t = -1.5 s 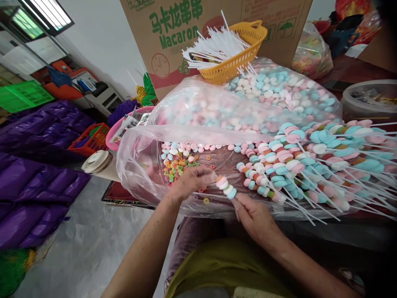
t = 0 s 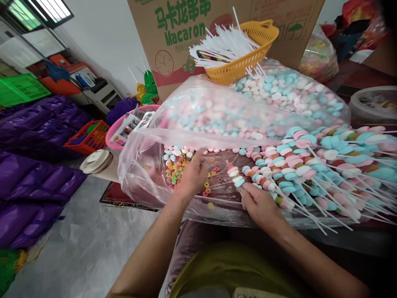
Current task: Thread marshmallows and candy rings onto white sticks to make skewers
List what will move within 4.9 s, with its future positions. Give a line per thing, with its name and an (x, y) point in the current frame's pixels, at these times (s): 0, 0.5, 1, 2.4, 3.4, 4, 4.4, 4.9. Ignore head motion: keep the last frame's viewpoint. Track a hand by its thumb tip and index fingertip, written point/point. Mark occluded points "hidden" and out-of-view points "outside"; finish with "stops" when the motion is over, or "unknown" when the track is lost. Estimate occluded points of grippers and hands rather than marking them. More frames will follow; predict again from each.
marshmallow and candy ring skewer: (236, 176) hidden hidden (221, 159) (215, 167) (223, 201) (223, 203) (217, 201)
pink marshmallow: hidden (190, 170) (192, 177) (185, 167) (211, 184) (203, 185) (207, 188) (204, 188)
left hand: (209, 166)/(211, 156) (191, 169)/(189, 166) (193, 176)/(191, 173) (189, 167)/(187, 168) (213, 190)/(209, 180) (208, 188)/(203, 179) (209, 196)/(208, 186) (203, 177)/(204, 180)
right hand: (237, 192)/(242, 205) (214, 147)/(212, 150) (215, 149)/(215, 149) (215, 178)/(215, 177) (211, 186)/(220, 189) (243, 222)/(248, 233) (238, 223)/(241, 233) (232, 221)/(233, 230)

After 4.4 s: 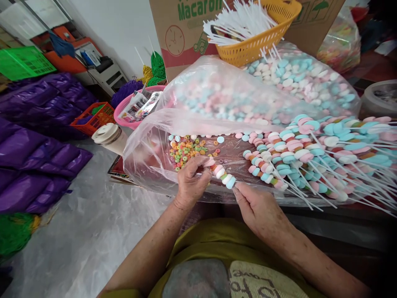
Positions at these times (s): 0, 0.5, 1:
left hand: (210, 169)/(210, 160) (206, 151)/(206, 155) (208, 152)/(212, 162)
right hand: (235, 193)/(236, 202) (229, 192)/(229, 199) (223, 190)/(219, 196)

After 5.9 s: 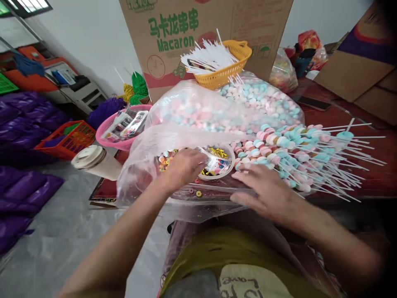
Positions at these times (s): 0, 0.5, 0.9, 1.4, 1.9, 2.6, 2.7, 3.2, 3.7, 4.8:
clear printed candy wrapper: (214, 166) (215, 162) (216, 159) (223, 158) (234, 173) (234, 178) (234, 178) (233, 164) (231, 163) (227, 166)
marshmallow and candy ring skewer: hidden hidden hidden hidden hidden hidden hidden hidden (276, 156) (271, 171)
right hand: (230, 185)/(235, 179) (248, 178)/(245, 170) (226, 154)/(225, 156) (228, 154)/(234, 164) (239, 167)/(239, 175) (239, 172)/(246, 182) (240, 169)/(251, 183) (294, 143)/(298, 148) (333, 160)/(312, 157) (315, 182)/(304, 175)

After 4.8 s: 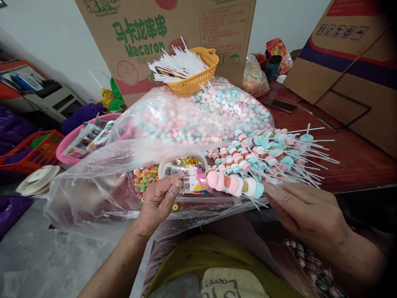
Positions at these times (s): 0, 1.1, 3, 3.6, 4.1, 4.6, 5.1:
clear printed candy wrapper: (194, 182) (201, 190) (205, 196) (208, 214) (211, 214) (212, 218) (205, 211)
marshmallow and candy ring skewer: (236, 185) (250, 182) (235, 195) (230, 206) (230, 211) (228, 217) (222, 210)
left hand: (179, 184)/(185, 179) (185, 190)/(191, 186) (208, 214)/(207, 181) (224, 244)/(217, 222) (232, 248)/(222, 208) (226, 238)/(217, 220) (224, 246)/(230, 189)
right hand: (274, 195)/(262, 189) (291, 196)/(278, 189) (268, 200)/(262, 203) (264, 199)/(258, 204) (267, 201)/(261, 209) (260, 217)/(252, 218) (254, 205)/(242, 205)

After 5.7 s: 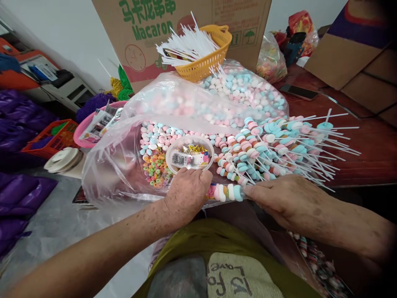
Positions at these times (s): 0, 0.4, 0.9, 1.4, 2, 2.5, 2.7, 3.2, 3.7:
clear printed candy wrapper: (210, 192) (208, 196) (212, 197) hidden hidden (212, 193) (212, 193) (209, 190) (203, 205)
marshmallow and candy ring skewer: (225, 193) (224, 193) (223, 197) (222, 201) (217, 198) (216, 193) (215, 192) (210, 190) (209, 203)
left hand: (207, 190)/(205, 185) (222, 227)/(210, 203) (215, 200)/(206, 191) (237, 222)/(232, 200) unknown
right hand: (262, 194)/(257, 202) (260, 189)/(244, 183) (254, 198)/(241, 192) (241, 200)/(236, 201) (256, 189)/(245, 191) (244, 192)/(244, 198) (240, 188)/(241, 193) (236, 185)/(249, 196) (261, 188)/(258, 196)

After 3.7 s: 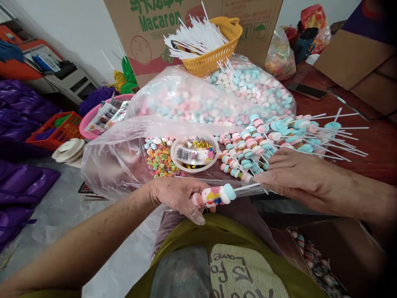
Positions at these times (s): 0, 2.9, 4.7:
clear printed candy wrapper: (210, 198) hidden (168, 181)
marshmallow and candy ring skewer: (215, 196) hidden (169, 178)
left hand: (204, 234)/(212, 213) (201, 171)/(207, 173) (171, 163)/(176, 171)
right hand: (268, 183)/(263, 191) (199, 184)/(196, 187) (198, 148)/(197, 150)

